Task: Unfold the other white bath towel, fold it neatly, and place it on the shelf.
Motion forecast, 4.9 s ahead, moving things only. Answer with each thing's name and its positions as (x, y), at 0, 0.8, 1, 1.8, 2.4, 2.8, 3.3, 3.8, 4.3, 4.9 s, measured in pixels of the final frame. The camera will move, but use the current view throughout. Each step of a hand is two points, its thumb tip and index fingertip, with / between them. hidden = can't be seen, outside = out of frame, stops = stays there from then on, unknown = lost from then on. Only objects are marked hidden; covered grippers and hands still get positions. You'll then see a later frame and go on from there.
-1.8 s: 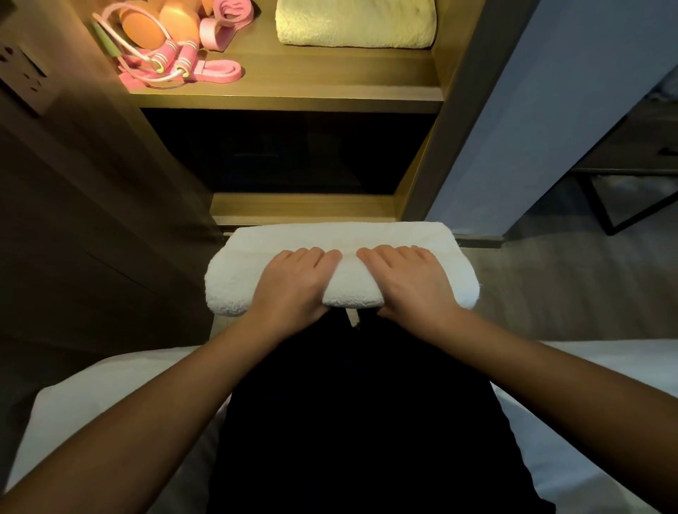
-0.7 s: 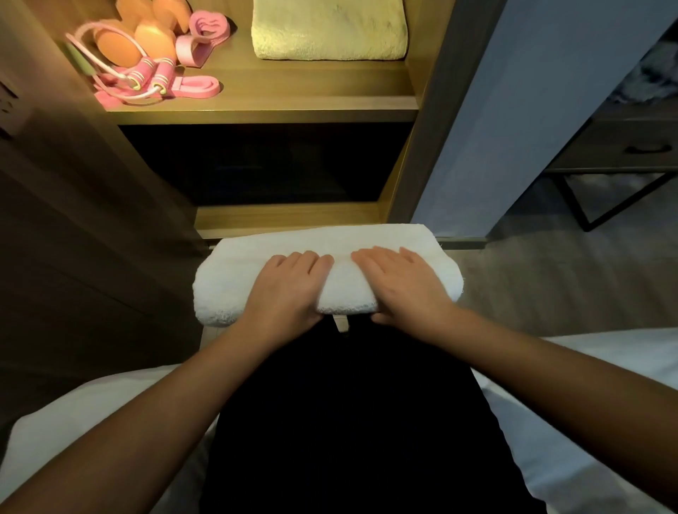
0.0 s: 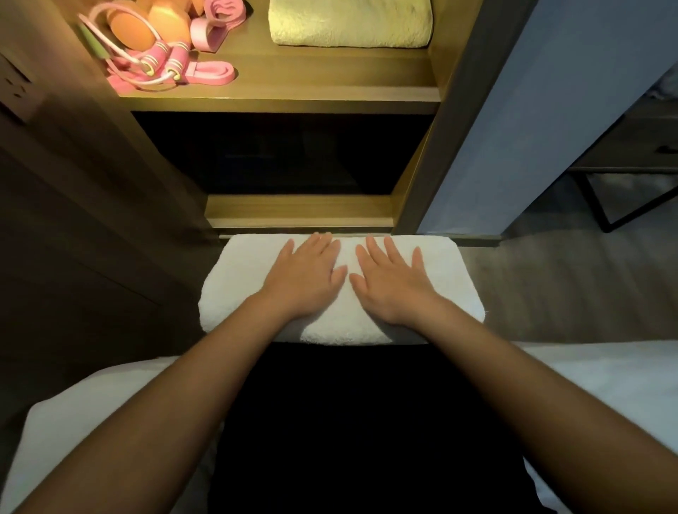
white bath towel: (342, 288) (341, 288) (343, 282) (351, 282) (347, 281) (352, 281) (353, 271) (349, 265) (334, 259) (348, 253)
left hand: (342, 261)/(337, 239) (259, 252)/(259, 290) (256, 254)/(259, 277) (349, 255)/(338, 226) (302, 270)/(286, 264) (342, 311)/(342, 268) (334, 303)/(334, 262) (336, 298)/(337, 249) (262, 290)/(256, 246) (326, 271)/(327, 225)
right hand: (351, 271)/(356, 244) (433, 255)/(436, 286) (436, 251)/(430, 276) (365, 263)/(371, 235) (397, 265)/(396, 246) (378, 323)/(363, 263) (432, 297)/(436, 266) (376, 283)/(369, 249) (371, 271)/(370, 241) (378, 277)/(379, 230)

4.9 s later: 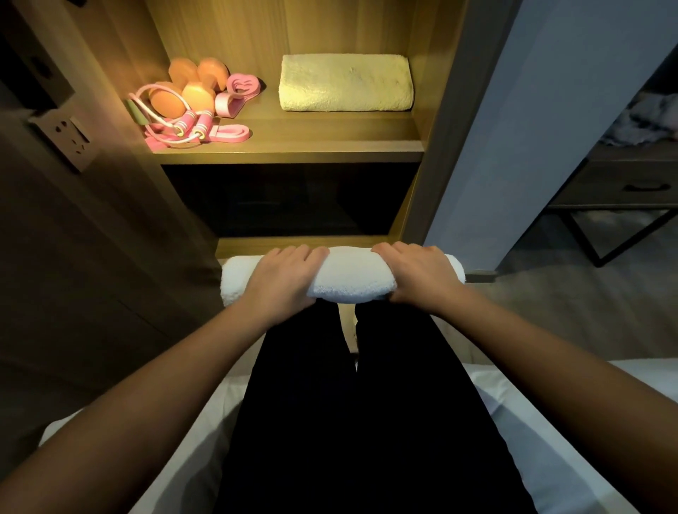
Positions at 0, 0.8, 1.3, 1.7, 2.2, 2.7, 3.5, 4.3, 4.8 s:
white bath towel: (345, 274) (345, 89) (346, 117) (346, 116) (346, 113) (347, 111) (347, 113) (353, 95) (353, 95)
left hand: (326, 291)/(326, 251) (294, 103)/(296, 68) (299, 147)/(315, 111) (299, 136)/(303, 115) (318, 143)/(314, 106) (351, 134)/(350, 95) (298, 145)/(303, 112) (341, 73)/(343, 59) (530, 57)/(520, 44)
right hand: (373, 296)/(372, 255) (388, 102)/(393, 79) (400, 143)/(393, 120) (399, 149)/(391, 121) (390, 147)/(384, 106) (361, 138)/(358, 101) (414, 129)/(398, 109) (411, 92)/(411, 83) (582, 115)/(576, 101)

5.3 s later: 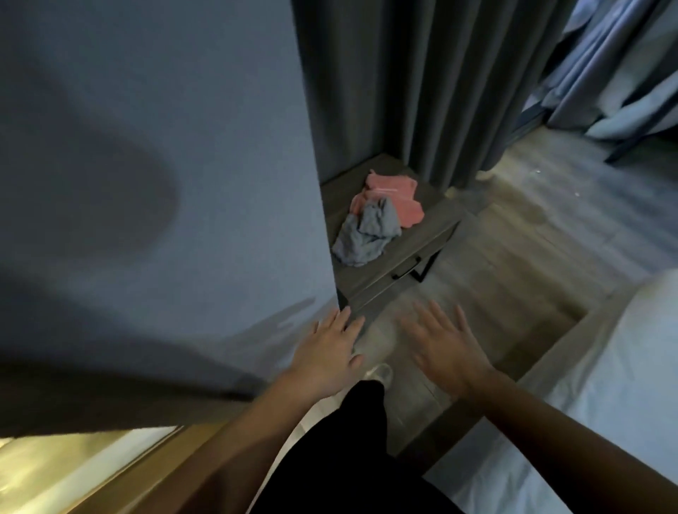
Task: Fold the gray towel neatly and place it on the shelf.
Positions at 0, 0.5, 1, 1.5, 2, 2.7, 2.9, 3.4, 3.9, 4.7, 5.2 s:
gray textured towel: (355, 244) (355, 244) (355, 244) (368, 242) (396, 265) (291, 479) outside outside outside outside outside
gray textured towel: (379, 218) (379, 218) (379, 218) (383, 232) (419, 257) (323, 449) (269, 507) outside outside outside outside
coral pink towel: (392, 198) (392, 198) (392, 198) (401, 202) (439, 222) (367, 399) (305, 467) outside outside outside outside
left hand: (364, 348)/(362, 309) (405, 246)/(397, 221) (380, 215)/(352, 217) (371, 233)/(358, 230) (403, 262)/(386, 256) (293, 466)/(267, 452) outside outside outside outside outside
right hand: (404, 346)/(398, 306) (435, 232)/(426, 206) (405, 214)/(392, 191) (402, 210)/(393, 206) (435, 212)/(421, 213) (318, 373)/(309, 383) (255, 433)/(260, 438) outside outside outside outside

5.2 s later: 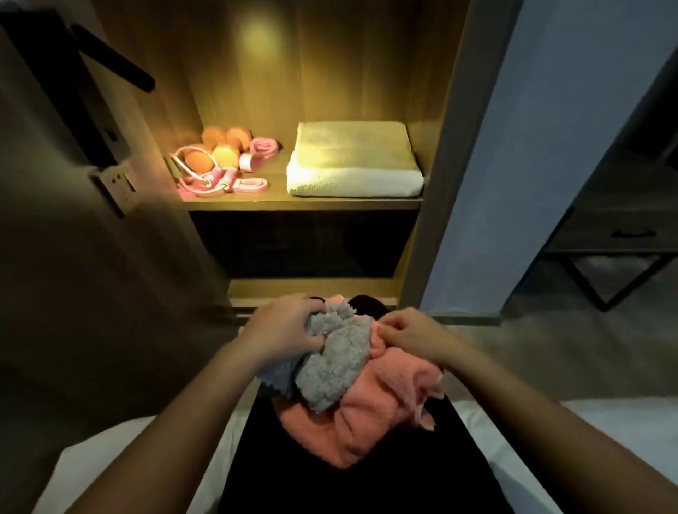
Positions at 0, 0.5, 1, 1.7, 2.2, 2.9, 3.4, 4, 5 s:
gray textured towel: (282, 366) (282, 412) (271, 333) (313, 354) (331, 258) (314, 223) (321, 220) (335, 203) (349, 184)
gray textured towel: (335, 362) (350, 414) (330, 354) (341, 386) (341, 386) (341, 386) hidden hidden hidden
coral pink towel: (373, 397) (402, 425) (343, 341) stops
left hand: (328, 338)/(331, 311) (347, 384)/(345, 374) (310, 281)/(314, 288) (342, 340)/(343, 328) (317, 259)/(320, 229) (306, 191)/(315, 187) (321, 187)/(321, 186) (287, 178)/(289, 180) (301, 139)/(297, 149)
right hand: (378, 328)/(381, 346) (374, 398)/(371, 387) (356, 338)/(348, 326) (361, 350)/(342, 348) (350, 254)/(349, 247) (343, 173)/(337, 175) (347, 181)/(350, 180) (384, 174)/(391, 165) (399, 147)/(401, 142)

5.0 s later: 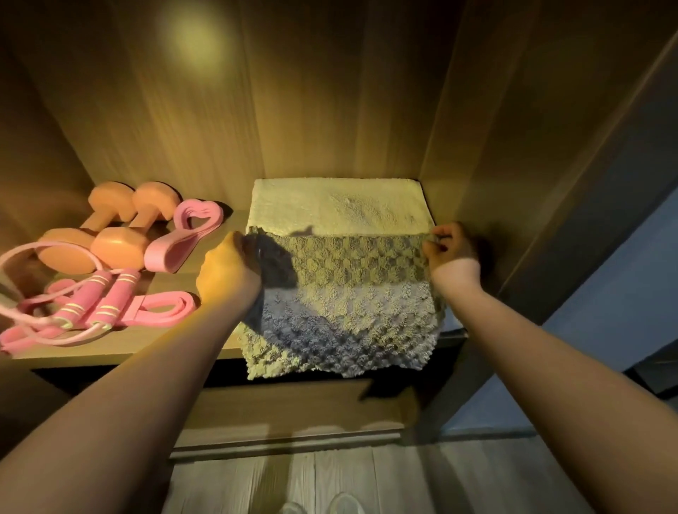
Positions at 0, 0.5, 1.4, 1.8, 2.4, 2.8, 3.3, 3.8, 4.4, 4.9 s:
gray textured towel: (341, 301) (339, 306) (343, 307) (342, 309) (340, 305) (342, 326) (351, 346) (353, 319) (346, 293) (343, 293)
left hand: (253, 233)/(248, 245) (298, 262)/(301, 256) (275, 301)/(254, 279) (232, 352)/(222, 345) (259, 364)/(242, 365) (245, 388)/(235, 382) (220, 420)/(238, 396) (224, 319)/(229, 337) (255, 246)/(249, 261) (266, 263)/(252, 251)
right hand: (427, 242)/(430, 232) (382, 248)/(383, 222) (429, 297)/(429, 290) (448, 351)/(464, 323) (411, 357)/(430, 353) (434, 374)/(444, 371) (482, 394)/(471, 374) (473, 311)/(491, 342) (430, 257)/(434, 267) (414, 260)/(426, 263)

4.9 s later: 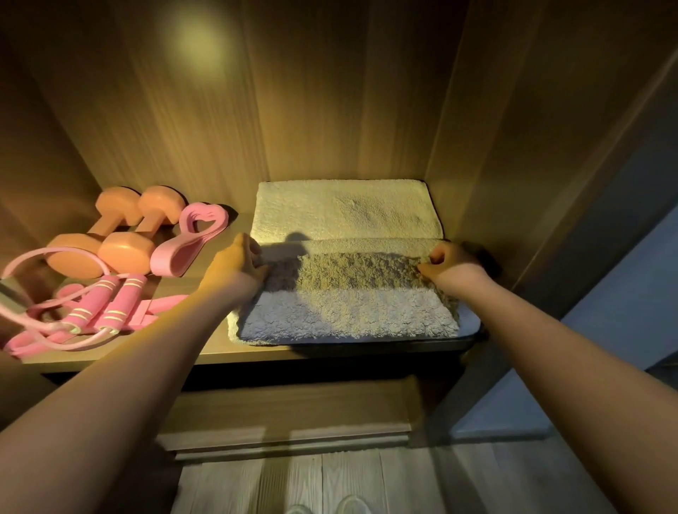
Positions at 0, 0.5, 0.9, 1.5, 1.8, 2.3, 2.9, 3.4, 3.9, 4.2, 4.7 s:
gray textured towel: (350, 297) (347, 289) (343, 287) (343, 317) (337, 310) (343, 287) (345, 272) (345, 274) stops
left hand: (271, 267)/(257, 255) (241, 252)/(242, 251) (186, 226)/(204, 234) (204, 265)/(209, 272) (187, 266)/(205, 261) (228, 268)/(234, 248) (343, 252)/(335, 214) (310, 269)/(285, 239) (308, 269)/(287, 240) (310, 268)/(289, 239) (357, 284)/(349, 251)
right hand: (420, 262)/(433, 265) (438, 264)/(440, 261) (471, 245)/(464, 249) (442, 306)/(427, 294) (440, 286)/(424, 278) (435, 249)/(435, 262) (432, 246)/(430, 255) (423, 245)/(434, 244) (342, 274)/(346, 246) (415, 275)/(433, 255) (455, 303)/(448, 309)

